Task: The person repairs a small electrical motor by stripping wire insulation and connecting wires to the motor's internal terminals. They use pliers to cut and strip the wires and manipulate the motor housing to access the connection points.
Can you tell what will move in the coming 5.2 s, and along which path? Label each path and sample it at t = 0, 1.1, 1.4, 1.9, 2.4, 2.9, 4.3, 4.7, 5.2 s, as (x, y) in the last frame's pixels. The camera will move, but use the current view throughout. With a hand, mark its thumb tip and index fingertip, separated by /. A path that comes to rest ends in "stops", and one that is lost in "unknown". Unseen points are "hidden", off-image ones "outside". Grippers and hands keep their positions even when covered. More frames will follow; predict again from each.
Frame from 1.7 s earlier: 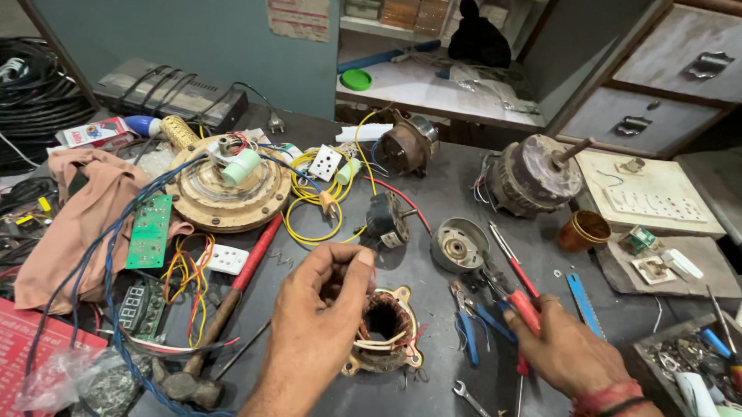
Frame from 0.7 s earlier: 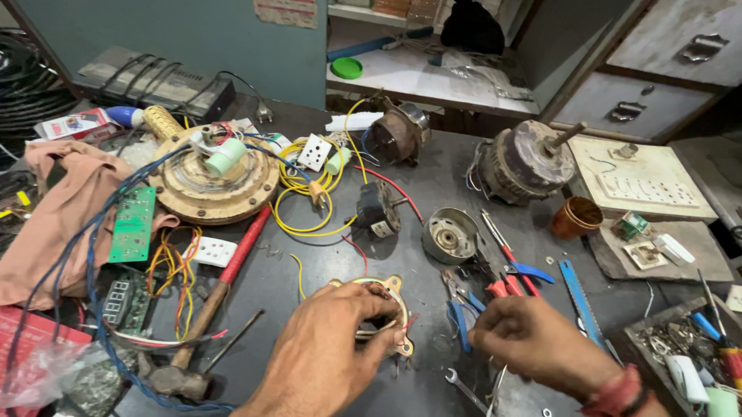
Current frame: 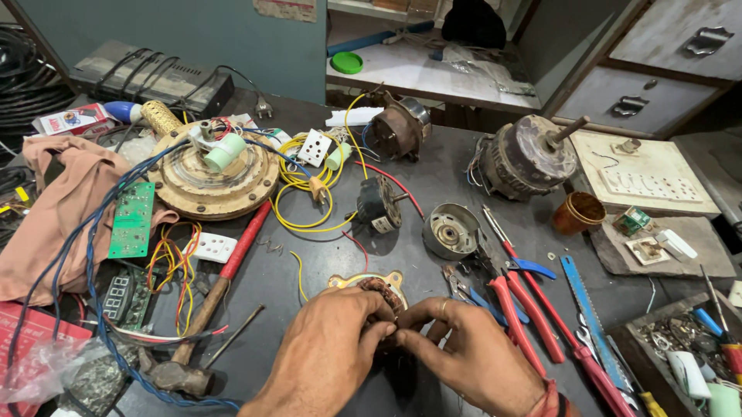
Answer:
left hand: (386, 328)/(386, 312) (394, 327)/(385, 317) (391, 322)/(387, 307) (398, 321)/(393, 308) (394, 332)/(401, 315) (399, 329)/(394, 308) (393, 318)/(392, 306) (382, 312)/(379, 295) (398, 349)/(391, 313)
right hand: (400, 343)/(396, 327) (393, 306)/(386, 294) (400, 302)/(388, 286) (405, 344)/(400, 329) (415, 305)/(409, 295) (398, 305)/(391, 293) (405, 324)/(400, 308) (397, 322)/(398, 308) (399, 319)/(399, 306)

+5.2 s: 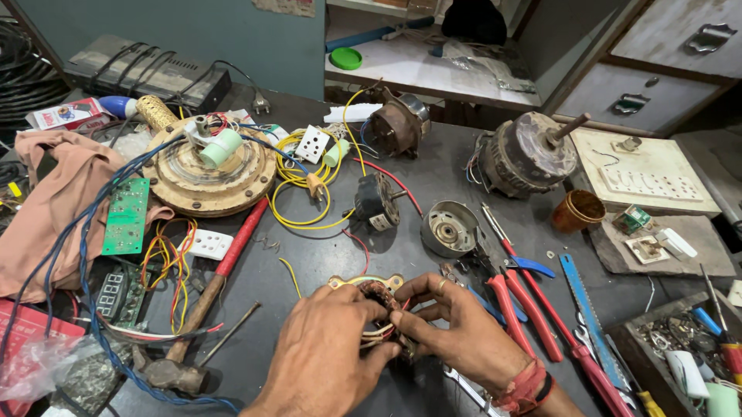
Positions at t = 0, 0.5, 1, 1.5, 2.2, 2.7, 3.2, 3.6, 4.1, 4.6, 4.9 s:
small motor stator with copper windings: (374, 313) (371, 314) (374, 314) (374, 312) (368, 310) (371, 311) (357, 290) (345, 289) stops
left hand: (393, 349)/(386, 313) (376, 322)/(377, 302) (359, 319)/(374, 300) (373, 338)/(379, 315) (389, 351)/(384, 326) (382, 351)/(385, 327) (357, 301)/(352, 296) (336, 290)/(341, 289) (337, 291)/(338, 290) (333, 295)/(340, 289) (331, 294)/(335, 287)
right hand: (394, 319)/(395, 306) (393, 318)/(393, 307) (392, 320)/(393, 308) (393, 318)/(394, 307) (393, 315)/(393, 306) (424, 296)/(423, 286) (455, 326)/(458, 318) (457, 322)/(461, 319) (436, 330)/(440, 316) (448, 280)/(450, 277) (463, 269)/(468, 252)

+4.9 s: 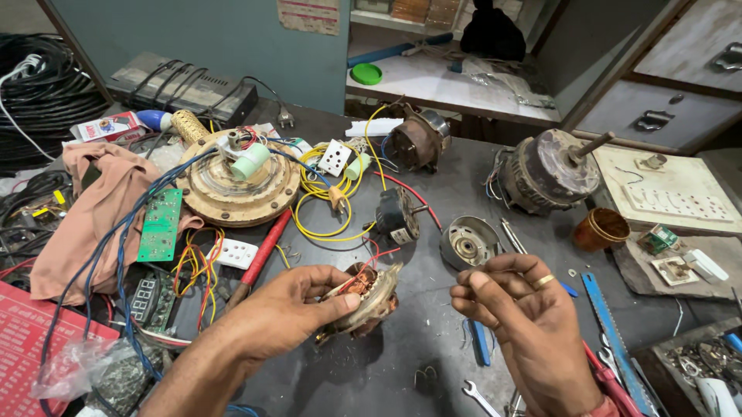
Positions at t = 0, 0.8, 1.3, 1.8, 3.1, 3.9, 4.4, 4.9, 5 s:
small motor stator with copper windings: (366, 300) (367, 304) (367, 305) (367, 306) (364, 300) (363, 296) (368, 285) (360, 287) (358, 287)
short thin piece of wire: (452, 286) (466, 296) hidden hidden (432, 292) hidden hidden (415, 317) (414, 315)
right hand: (487, 282)/(491, 266) (503, 294)/(501, 281) (467, 368)/(472, 360) (468, 364)/(467, 349) (446, 308)/(445, 291) (459, 301)/(454, 293) (437, 326)/(435, 314) (429, 327)/(434, 320) (419, 321)/(422, 313)

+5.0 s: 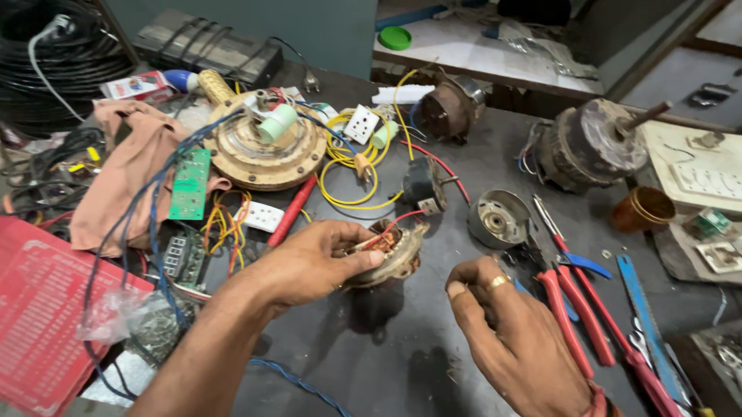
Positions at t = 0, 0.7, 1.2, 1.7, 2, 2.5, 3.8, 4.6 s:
small motor stator with copper windings: (387, 254) (386, 258) (389, 259) (392, 260) (393, 261) (394, 262) (397, 271) (398, 270)
short thin piece of wire: (445, 284) (437, 275) (437, 276) (436, 277) (435, 278) (437, 277) hidden (472, 276)
left hand: (380, 261)/(388, 256) (377, 265)/(386, 258) (380, 267)/(387, 257) (382, 267)/(389, 258) (382, 270)/(387, 258) (388, 272)/(391, 260) (392, 285)/(386, 275) (394, 285)/(391, 268)
right hand: (452, 289)/(454, 282) (462, 294)/(456, 279) (496, 276)/(492, 262) (464, 294)/(441, 260) (453, 292)/(445, 267) (450, 291)/(446, 266) (553, 249)/(549, 240) (489, 281)/(481, 273)

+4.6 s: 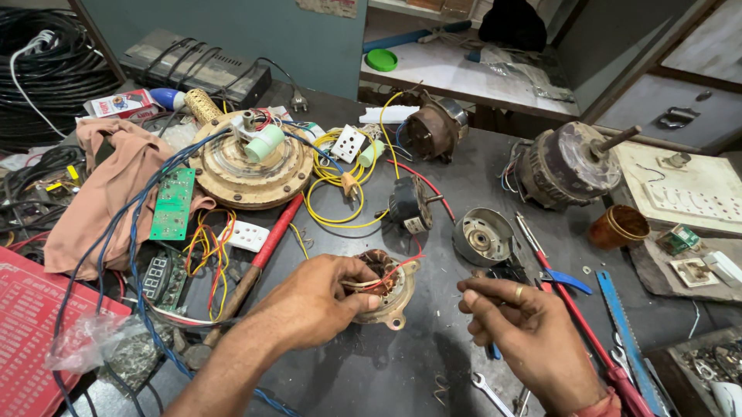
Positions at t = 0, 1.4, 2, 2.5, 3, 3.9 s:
small motor stator with copper windings: (381, 288) (387, 289) (390, 293) (390, 296) (391, 299) (394, 306)
left hand: (377, 304)/(374, 286) (381, 301)/(387, 289) (385, 306)/(390, 296) (383, 309)/(390, 295) (384, 313)/(392, 301) (386, 323)/(391, 302)
right hand: (470, 298)/(463, 290) (431, 326)/(424, 303) (429, 331)/(426, 311) (426, 334)/(423, 315) (421, 338)/(416, 314) (423, 349)/(414, 329)

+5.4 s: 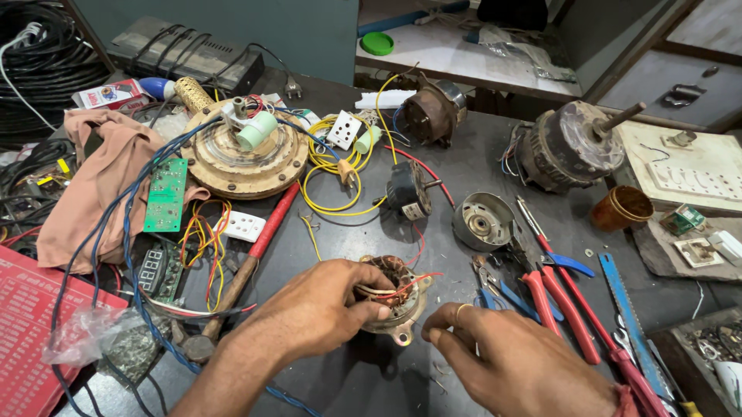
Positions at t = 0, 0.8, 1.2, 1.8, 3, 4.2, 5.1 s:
small motor stator with copper windings: (392, 297) (394, 291) (392, 289) (389, 287) (394, 283) (382, 269) (386, 268)
short thin piece of wire: hidden hidden (402, 311) (400, 311) (408, 321) hidden (442, 311)
left hand: (389, 311)/(392, 291) (387, 309)/(387, 286) (389, 308)/(389, 284) (391, 312)/(389, 287) (394, 317)/(399, 293) (394, 293)/(395, 275) (398, 295)/(396, 278)
right hand: (436, 341)/(430, 326) (486, 326)/(491, 300) (410, 324)/(409, 307) (398, 326)/(413, 306) (408, 330)/(414, 329) (403, 400)/(397, 385) (457, 304)/(434, 300)

